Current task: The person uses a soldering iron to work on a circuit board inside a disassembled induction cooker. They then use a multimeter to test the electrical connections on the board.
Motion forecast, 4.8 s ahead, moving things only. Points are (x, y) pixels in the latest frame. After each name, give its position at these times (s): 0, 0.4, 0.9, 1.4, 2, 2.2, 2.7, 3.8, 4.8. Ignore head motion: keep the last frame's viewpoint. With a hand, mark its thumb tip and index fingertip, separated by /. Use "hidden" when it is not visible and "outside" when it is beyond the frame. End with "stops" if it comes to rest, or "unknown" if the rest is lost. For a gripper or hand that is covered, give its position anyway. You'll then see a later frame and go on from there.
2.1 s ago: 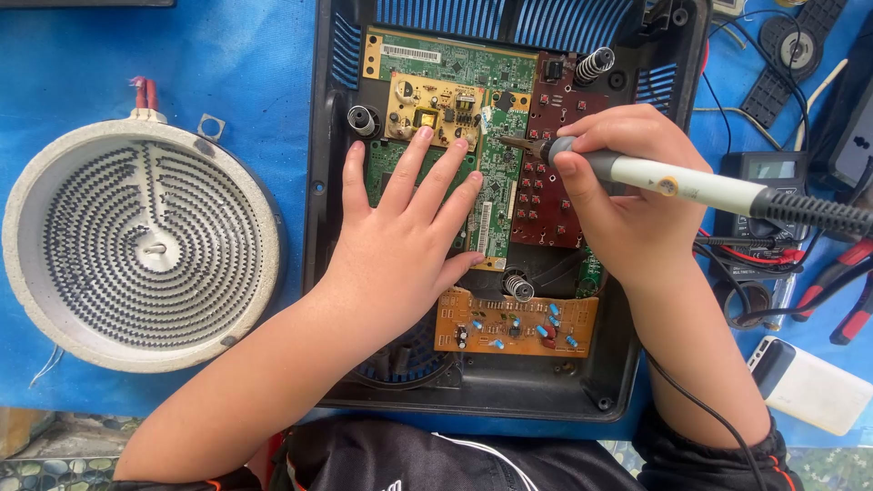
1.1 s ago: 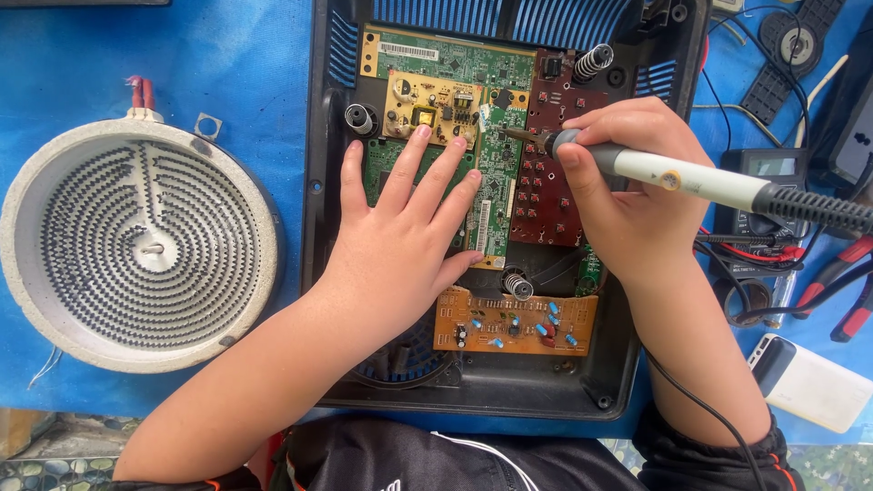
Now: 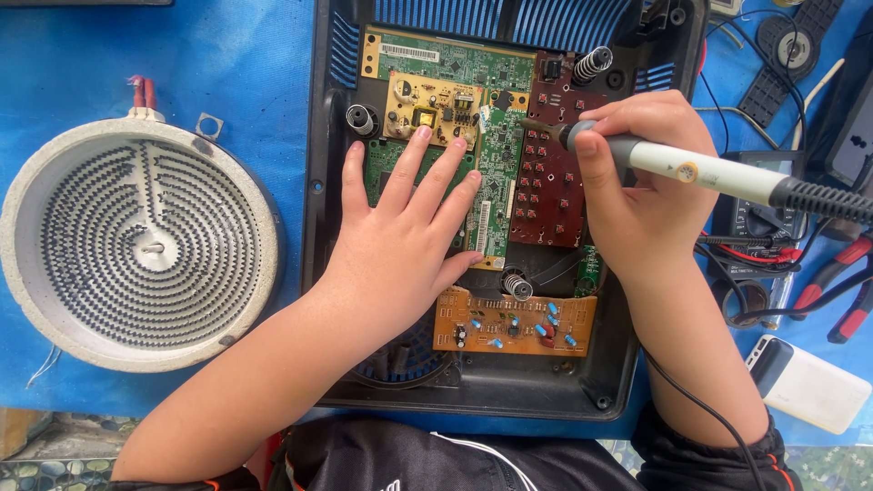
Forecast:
white and grey soldering iron: (686, 165) (686, 161) (686, 162) (686, 164) (694, 153) (713, 162) (646, 192) (609, 225) (601, 220)
left hand: (477, 254)/(469, 172) (477, 254)/(469, 172) (478, 254)/(468, 172) (476, 255)/(468, 171) (478, 250)/(470, 167) (473, 235)/(463, 157) (418, 204)/(420, 154) (396, 189)/(419, 156) (392, 189)/(418, 159)
right hand: (575, 130)/(600, 127) (576, 125)/(600, 122) (576, 127)/(599, 124) (581, 126)/(600, 124) (594, 121)/(605, 121) (604, 131)/(621, 126) (535, 187)/(558, 165) (505, 225)/(507, 210) (500, 221)/(504, 203)

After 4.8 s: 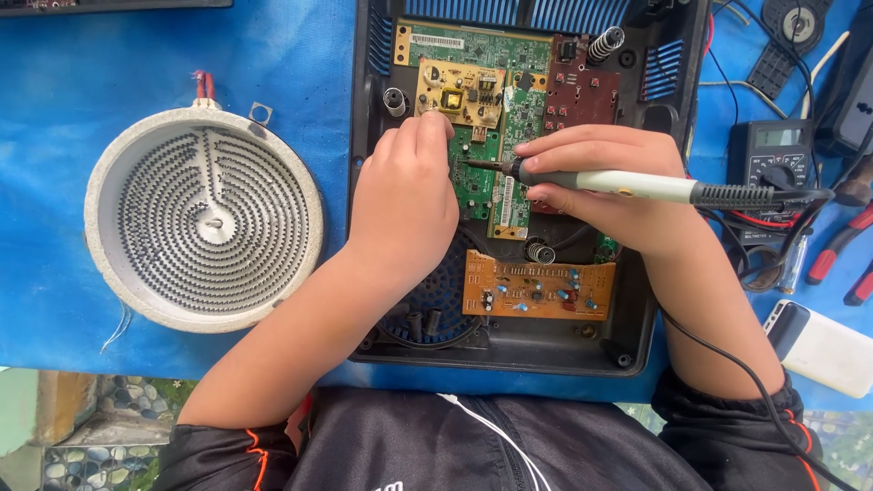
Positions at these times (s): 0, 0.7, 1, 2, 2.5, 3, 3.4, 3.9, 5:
white and grey soldering iron: (621, 183) (623, 188) (620, 194) (600, 193) (610, 191) (603, 189) (599, 191) (603, 191) (626, 177)
left hand: (424, 165)/(448, 135) (421, 169)/(455, 139) (432, 170)/(451, 135) (429, 170)/(449, 136) (431, 168)/(449, 141) (430, 167)/(448, 145) (431, 168)/(450, 146) (432, 170)/(451, 148) (435, 176)/(453, 160)
right hand: (526, 189)/(529, 170) (527, 197)/(528, 181) (532, 221)/(532, 190) (528, 227)/(513, 193) (533, 223)/(523, 193) (530, 219)/(518, 194) (525, 222)/(514, 195) (527, 222)/(518, 195) (537, 212)/(540, 176)

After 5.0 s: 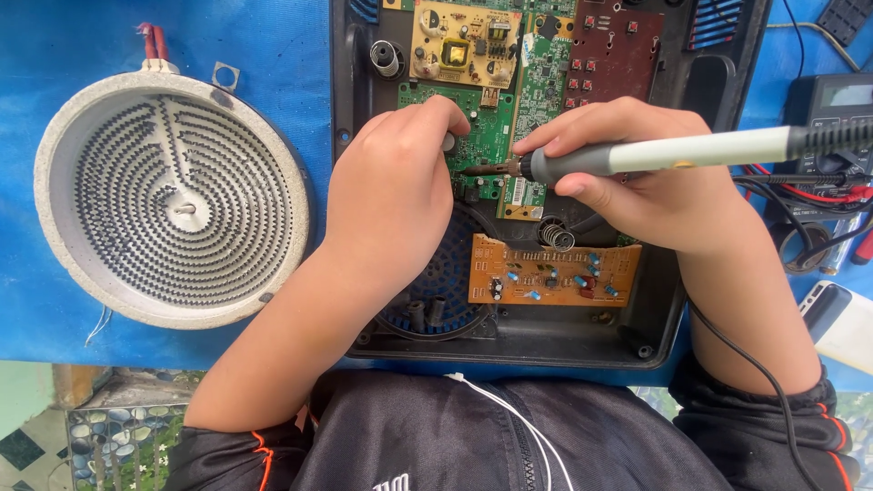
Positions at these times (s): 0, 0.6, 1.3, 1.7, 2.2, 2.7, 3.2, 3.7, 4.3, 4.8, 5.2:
white and grey soldering iron: (672, 153) (657, 162) (671, 151) (677, 151) (679, 152) (673, 161) (669, 164) (662, 178) (662, 179) (672, 181) (720, 141)
right hand: (556, 193)/(561, 150) (545, 196)/(549, 154) (552, 190)/(561, 150) (556, 187)/(565, 146) (555, 171)/(570, 130) (553, 173)/(566, 135) (550, 178)/(560, 142) (545, 193)/(553, 158) (544, 196)/(556, 162) (546, 202)/(557, 170) (585, 176)/(597, 143)

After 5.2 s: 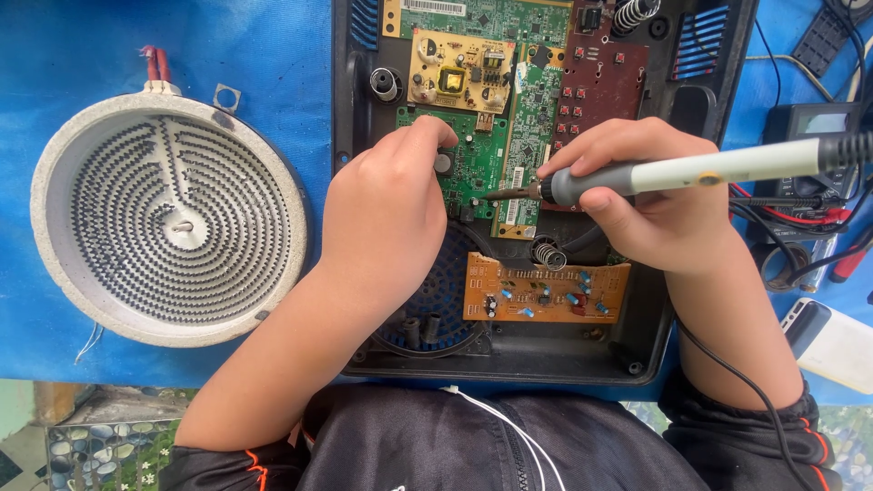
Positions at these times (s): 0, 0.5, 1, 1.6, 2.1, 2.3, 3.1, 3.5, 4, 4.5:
white and grey soldering iron: (698, 169) (673, 175) (668, 179) (672, 183) (672, 176) (679, 171) (688, 159) (695, 155) (692, 188) (635, 192)
left hand: (419, 171)/(442, 141) (434, 168)/(452, 172) (432, 167)/(456, 172) (434, 167)/(454, 172) (431, 171)/(454, 174) (431, 169)/(454, 172) (430, 176)/(456, 173) (429, 173)/(454, 173) (427, 178)/(451, 171) (427, 182)/(447, 173)
right hand: (574, 198)/(585, 168) (560, 204)/(570, 175) (557, 214)/(567, 182) (557, 209)/(569, 181) (558, 205)/(569, 175) (563, 201)/(574, 174) (568, 189)/(585, 160) (573, 181)/(592, 157) (563, 214)/(579, 173) (524, 234)/(537, 189)

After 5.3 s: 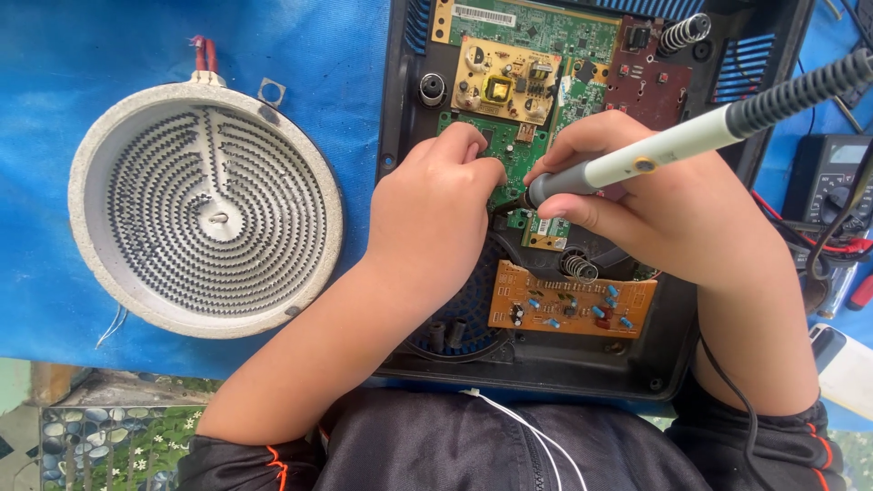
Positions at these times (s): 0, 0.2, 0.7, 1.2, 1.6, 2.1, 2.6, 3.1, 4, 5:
white and grey soldering iron: (641, 157) (642, 147) (663, 149) (666, 153) (664, 163) (662, 162) (682, 150) (682, 154) (667, 165) (673, 173)
left hand: (473, 190)/(484, 185) (469, 191)/(482, 184) (469, 192)/(482, 180) (468, 191)/(484, 178) (468, 191)/(483, 178) (470, 189)/(485, 179) (465, 185)/(487, 153) (461, 175)/(490, 157) (462, 172)/(491, 159) (456, 170)/(488, 145)
right hand: (547, 220)/(555, 160) (543, 214)/(555, 153) (553, 199)/(571, 140) (553, 199)/(571, 145) (551, 209)/(570, 151) (549, 211)/(568, 154) (569, 184)/(589, 140) (569, 170)/(587, 151) (561, 186)/(580, 165) (561, 176)/(581, 151)

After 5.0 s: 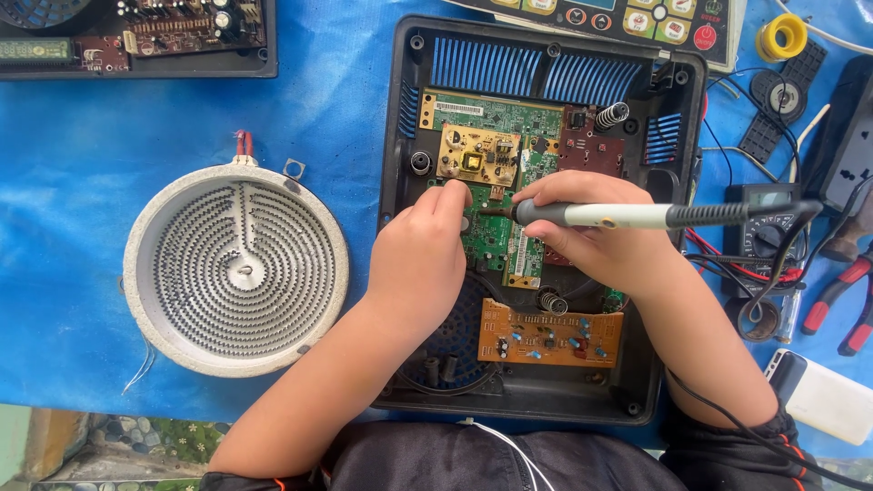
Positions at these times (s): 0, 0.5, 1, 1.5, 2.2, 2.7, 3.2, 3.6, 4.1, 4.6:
white and grey soldering iron: (604, 215) (621, 212) (612, 209) (665, 195) (620, 200) (629, 191) (627, 195) (625, 197) (631, 199) (635, 197)
left hand: (440, 224)/(463, 203) (438, 221)/(457, 202) (438, 221)/(457, 202) (444, 228)/(464, 216) (466, 221)/(473, 202) stops
right hand: (522, 223)/(534, 203) (534, 224)/(547, 206) (529, 222)/(543, 214) (573, 169)/(588, 157) (541, 187)/(553, 165) (544, 182)/(557, 166) (544, 183)/(556, 169) (543, 181)/(554, 170) (549, 182)/(557, 171) (551, 181)/(561, 171)

